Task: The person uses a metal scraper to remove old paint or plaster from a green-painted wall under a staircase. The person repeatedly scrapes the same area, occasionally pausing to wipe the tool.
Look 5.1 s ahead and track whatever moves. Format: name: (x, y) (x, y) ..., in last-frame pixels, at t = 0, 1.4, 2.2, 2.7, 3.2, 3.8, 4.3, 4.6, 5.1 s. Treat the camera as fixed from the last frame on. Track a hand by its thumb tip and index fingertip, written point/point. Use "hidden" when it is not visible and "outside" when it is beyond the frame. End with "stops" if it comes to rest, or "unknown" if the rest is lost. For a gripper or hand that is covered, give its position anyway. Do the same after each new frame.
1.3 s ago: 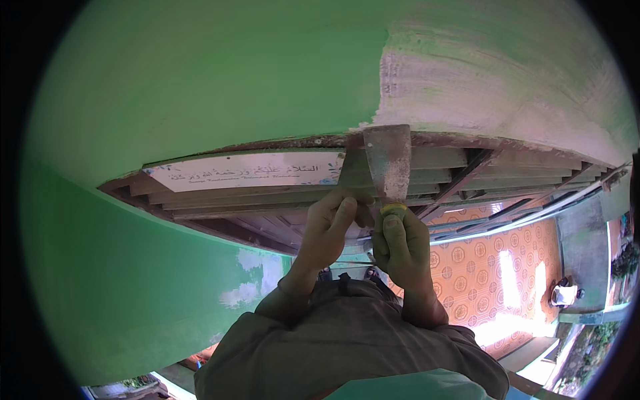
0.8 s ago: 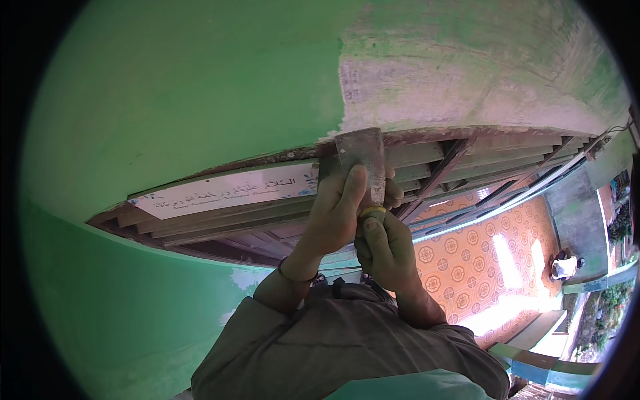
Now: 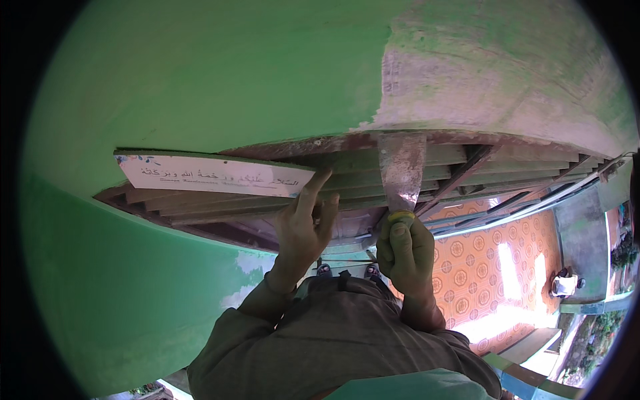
metal scraper with yellow-collared handle: (402, 185) (394, 168) (395, 157) (397, 154) (403, 150) (399, 152) (397, 131) (394, 135) (397, 136)
left hand: (331, 197)/(326, 172) (378, 137)/(413, 173) (381, 123)/(416, 160) (381, 118)/(415, 157) (389, 110)/(422, 156) (387, 103)/(422, 150) (375, 81)/(419, 134) (374, 78)/(420, 129) (380, 75)/(421, 130)
right hand: (402, 222)/(384, 236) (386, 213)/(368, 226) (386, 207)/(371, 229) (388, 205)/(373, 226) (393, 202)/(378, 225) (385, 195)/(368, 218) (388, 185)/(367, 208) (384, 184)/(364, 209) (388, 183)/(362, 205)

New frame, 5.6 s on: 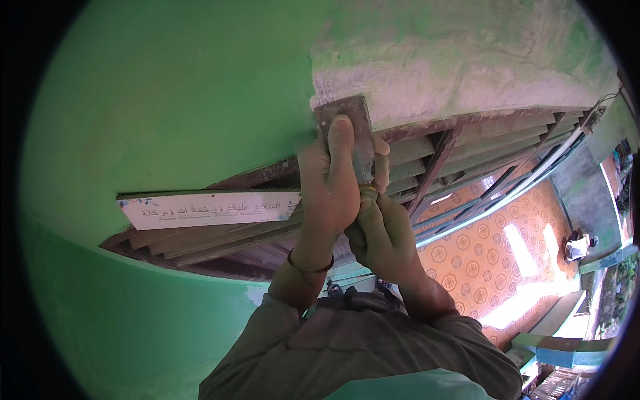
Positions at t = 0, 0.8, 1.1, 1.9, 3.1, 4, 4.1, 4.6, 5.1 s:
metal scraper with yellow-collared handle: (361, 154) (353, 135) (350, 127) (353, 114) (361, 126) (355, 133) (354, 130) (353, 134) (353, 138)
left hand: (338, 107)/(379, 145) (328, 87)/(373, 132) (327, 78)/(371, 127) (323, 66)/(372, 115) (331, 73)/(377, 115) (324, 76)/(374, 120) (328, 77)/(374, 121) (322, 77)/(369, 119) (327, 102)/(373, 140)
right hand: (361, 191)/(343, 212) (354, 184)/(343, 211) (360, 174)/(334, 195) (358, 170)/(346, 201) (366, 175)/(351, 205) (358, 176)/(349, 203) (358, 176)/(349, 203) (355, 178)/(347, 197) (363, 188)/(345, 205)

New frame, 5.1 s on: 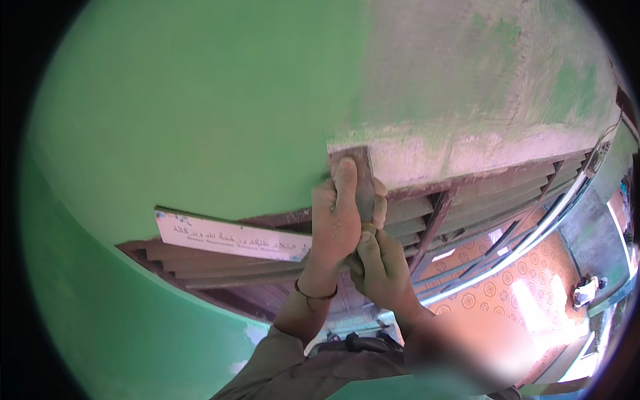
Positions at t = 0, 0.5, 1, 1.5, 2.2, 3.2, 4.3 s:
metal scraper with yellow-collared handle: (362, 196) (364, 205) (366, 217) (365, 208) (365, 215) (363, 217) (358, 196)
left hand: (344, 166)/(378, 198) (341, 170)/(375, 200) (343, 172)/(378, 203) (344, 180)/(379, 208) (343, 182)/(377, 211) (345, 178)/(375, 209) (341, 158)/(370, 196)
right hand: (367, 236)/(351, 249) (368, 237)/(355, 255) (352, 265)/(354, 246) (361, 260)/(359, 245) (365, 250)/(356, 266) (362, 245)/(354, 261) (359, 233)/(347, 252)

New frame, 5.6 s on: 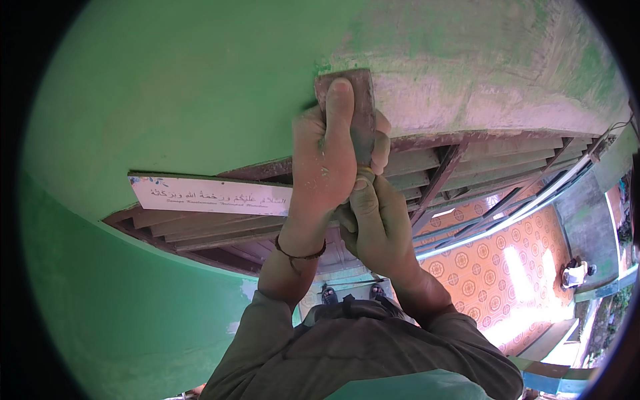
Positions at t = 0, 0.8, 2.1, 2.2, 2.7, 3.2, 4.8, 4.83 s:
metal scraper with yellow-collared handle: (360, 133) (371, 135) (364, 190) (363, 187) (360, 178) (361, 180) (359, 186) (353, 186)
left hand: (335, 78)/(380, 127) (346, 77)/(383, 129) (339, 154)/(377, 185) (339, 152)/(377, 184) (333, 142)/(373, 173) (334, 146)/(373, 176) (328, 157)/(369, 181) (322, 158)/(365, 180)
right hand: (363, 177)/(341, 198) (366, 180)/(348, 202) (358, 231)/(356, 240) (361, 227)/(356, 236) (363, 220)/(355, 232) (359, 220)/(355, 227) (359, 221)/(356, 222) (358, 221)/(356, 222)

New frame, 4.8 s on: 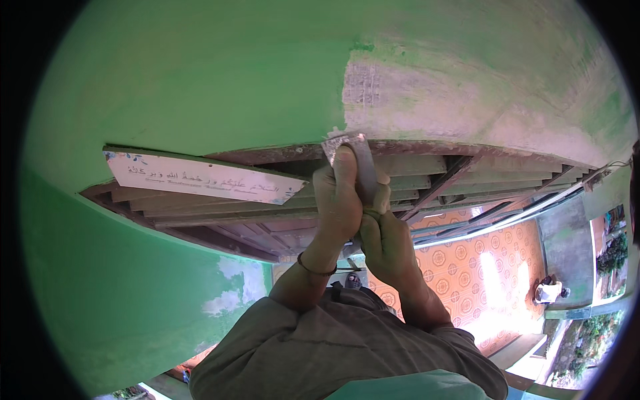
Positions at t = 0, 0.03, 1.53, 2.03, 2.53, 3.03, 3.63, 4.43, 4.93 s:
metal scraper with yellow-collared handle: (365, 181) (359, 179) (369, 166) (348, 167) (327, 169) (311, 170) (355, 181) (347, 183) (347, 183)
left hand: (338, 146)/(379, 178) (331, 146)/(375, 176) (322, 150)/(386, 163) (304, 151)/(366, 164) (287, 152)/(347, 166) (268, 155)/(328, 166) (339, 141)/(371, 177) (344, 141)/(361, 183) (341, 145)/(360, 183)
right hand: (359, 218)/(354, 217) (359, 218)/(354, 217) (387, 212)/(393, 192) (376, 210)/(379, 198) (356, 214)/(363, 196) (337, 213)/(343, 198) (350, 215)/(337, 231) (332, 217)/(321, 234) (336, 216)/(320, 234)

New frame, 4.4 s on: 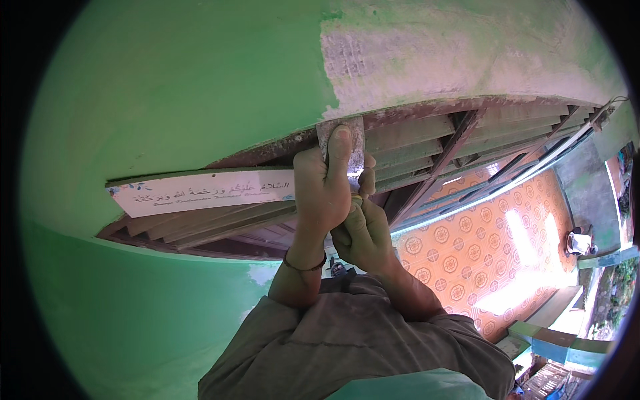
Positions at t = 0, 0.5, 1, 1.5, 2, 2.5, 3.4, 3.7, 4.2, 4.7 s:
metal scraper with yellow-collared handle: (354, 167) (354, 168) (353, 167) (355, 162) (358, 154) (365, 151) (365, 153) (365, 154) (362, 158) (359, 156)
left hand: (341, 125)/(368, 165) (338, 130)/(368, 165) (336, 128)/(369, 163) (337, 123)/(372, 160) (338, 116)/(374, 156) (346, 113)/(381, 154) (340, 104)/(382, 145) (339, 105)/(381, 145) (336, 108)/(379, 149) (334, 114)/(376, 154)
right hand: (347, 205)/(340, 225) (350, 203)/(339, 225) (349, 204)/(338, 223) (353, 204)/(345, 227) (355, 201)/(347, 220) (362, 198)/(352, 220) (363, 193)/(353, 213) (363, 194)/(353, 216) (361, 196)/(352, 220) (357, 201)/(349, 223)

